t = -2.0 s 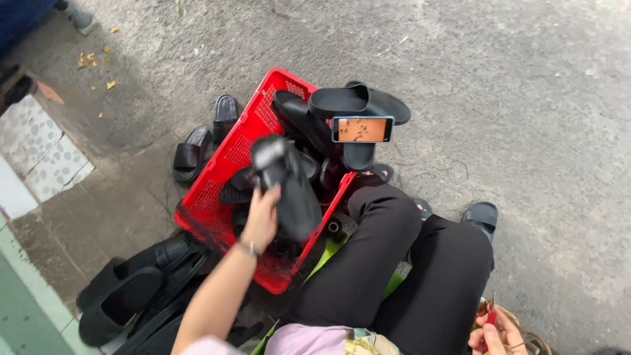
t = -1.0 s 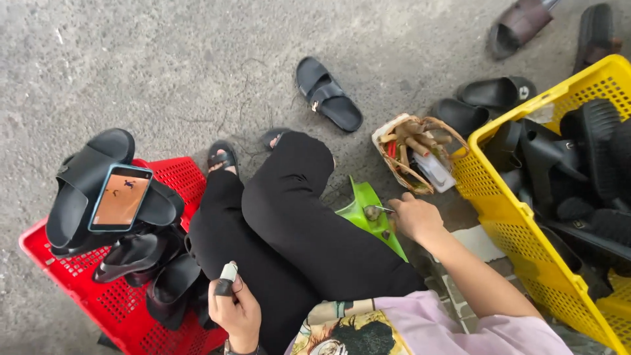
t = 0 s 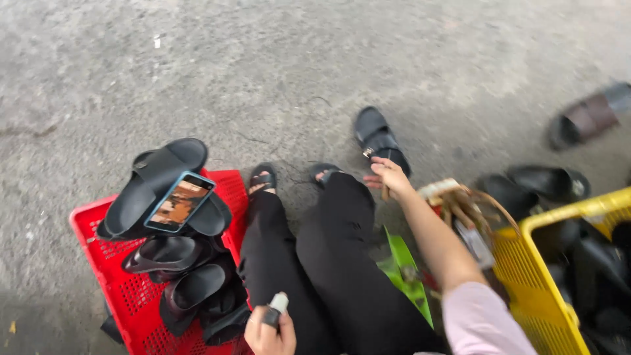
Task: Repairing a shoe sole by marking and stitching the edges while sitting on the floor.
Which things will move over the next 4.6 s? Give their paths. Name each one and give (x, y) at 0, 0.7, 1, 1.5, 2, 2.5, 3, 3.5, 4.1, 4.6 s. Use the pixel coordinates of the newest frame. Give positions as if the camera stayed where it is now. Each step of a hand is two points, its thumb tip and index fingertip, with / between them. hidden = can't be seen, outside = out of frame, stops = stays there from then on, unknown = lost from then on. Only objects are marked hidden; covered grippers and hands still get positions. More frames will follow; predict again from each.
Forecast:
black buckled sandal with ridged sole: (381, 141) (369, 210) (290, 328) (327, 317) (324, 313) (328, 302) (318, 323) (319, 329) stops
wooden-handled stitching awl: (385, 187) hidden hidden hidden outside outside outside hidden hidden outside
left hand: (281, 308)/(278, 314) (282, 334)/(273, 349) outside outside outside outside outside outside outside outside
right hand: (373, 165)/(371, 159) (401, 253)/(392, 220) outside/(310, 345) outside outside outside outside outside outside outside

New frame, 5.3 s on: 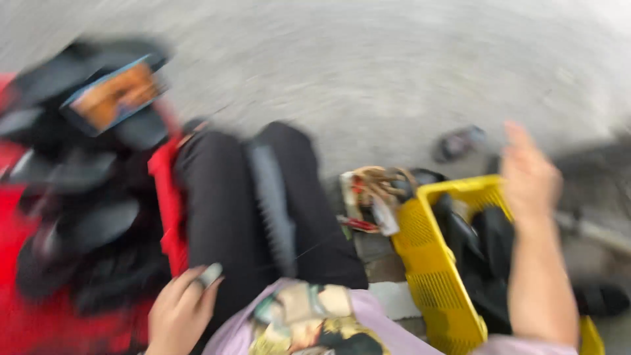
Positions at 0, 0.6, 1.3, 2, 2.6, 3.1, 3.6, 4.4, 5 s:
black buckled sandal with ridged sole: (273, 209) (273, 209) (268, 196) (270, 194) (265, 194) (260, 196) (265, 194) (275, 217) (273, 214)
wooden-handled stitching awl: hidden hidden (315, 244) (306, 250) (319, 250) (326, 253) (331, 257) (334, 273) (337, 286)
black stitching thread: (315, 247) (272, 251) (209, 259) (226, 260) (200, 286) (200, 269) (213, 268) hidden hidden
left hand: (219, 281)/(207, 281) outside (280, 271)/(259, 251) (280, 265)/(257, 257) (273, 267)/(261, 264) (281, 276)/(272, 279) (295, 272)/(285, 280) (285, 245)/(283, 224) (268, 294)/(255, 306)
right hand: (511, 151)/(512, 128) (392, 233)/(363, 211) (316, 250)/(287, 246) (302, 259)/(299, 246) (326, 252)/(308, 249) (310, 269)/(294, 237) (313, 263)/(312, 265) (502, 180)/(471, 183) (320, 288)/(309, 277)

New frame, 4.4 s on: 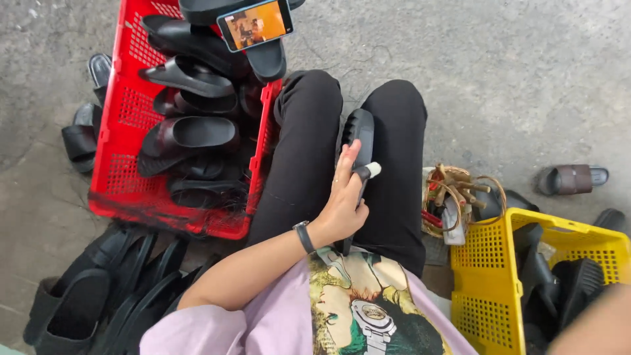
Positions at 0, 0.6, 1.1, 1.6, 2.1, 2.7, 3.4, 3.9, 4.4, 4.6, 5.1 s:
wooden-handled stitching awl: (399, 241) (397, 254) (392, 235) (386, 226) (379, 224) (373, 231) (402, 238) (399, 238) (396, 238) (394, 237) (387, 233)
black stitching thread: hidden hidden hidden hidden hidden (282, 206) (292, 209) (379, 217) (374, 194) hidden hidden
left hand: (360, 198)/(367, 177) (330, 235)/(314, 241) (350, 145)/(345, 163) (333, 203)/(336, 166) (352, 233)/(342, 189) (333, 222)/(328, 222) (357, 226)/(361, 229) (349, 246)/(331, 242) (341, 173)/(358, 191) (346, 169)/(360, 186) (335, 176)/(354, 192)
right hand: outside/(596, 206) (379, 249)/(371, 236) (372, 233)/(363, 226) (388, 235)/(364, 216) (380, 234)/(360, 217) (361, 237)/(364, 224) (410, 251)/(388, 237) unknown

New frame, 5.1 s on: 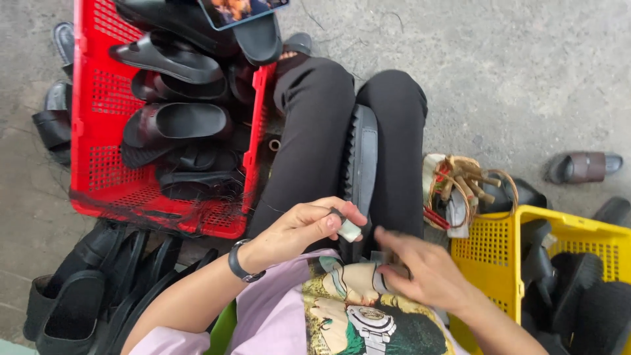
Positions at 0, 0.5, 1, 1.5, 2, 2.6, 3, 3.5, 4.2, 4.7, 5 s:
wooden-handled stitching awl: (392, 259) (390, 252) (387, 245) (376, 246) (371, 247) (388, 254) (392, 259) (391, 253) (390, 245) (392, 245) (379, 244)
black stitching thread: hidden hidden hidden hidden (268, 230) (278, 235) (286, 230) (380, 241) (326, 187) (295, 191) (277, 194)
left hand: (338, 218)/(359, 232) (315, 125)/(309, 154) (352, 253)/(335, 220) (341, 259)/(352, 255) (337, 274)/(314, 270) (348, 269)/(346, 225) (363, 266)/(358, 277) (348, 263)/(328, 254) (315, 142)/(294, 156) (362, 250)/(337, 230) (363, 255)/(344, 219)
right hand: (382, 271)/(381, 237) (374, 251)/(364, 240) (393, 248)/(364, 234) (371, 251)/(370, 236) (365, 257)/(367, 248) (377, 259)/(373, 247) (402, 272)/(387, 257) (437, 265)/(427, 244) (391, 255)/(375, 237) (398, 252)/(371, 232) (376, 253)/(368, 235)

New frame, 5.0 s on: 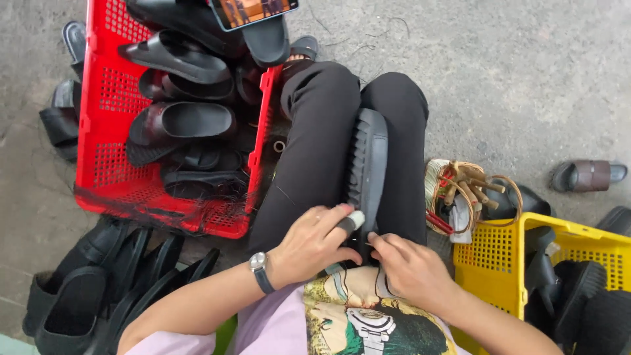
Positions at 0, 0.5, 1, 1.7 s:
wooden-handled stitching awl: (383, 248) (388, 248) (383, 249) (408, 260)
black stitching thread: (286, 195) (286, 195) (287, 210) (289, 233)
left hand: (366, 258)/(348, 222) (360, 254)/(348, 216) (348, 270)/(341, 261) (366, 253)/(367, 258)
right hand: (379, 256)/(371, 239) (403, 254)/(369, 237) (377, 256)/(375, 236) (411, 275)/(390, 261)

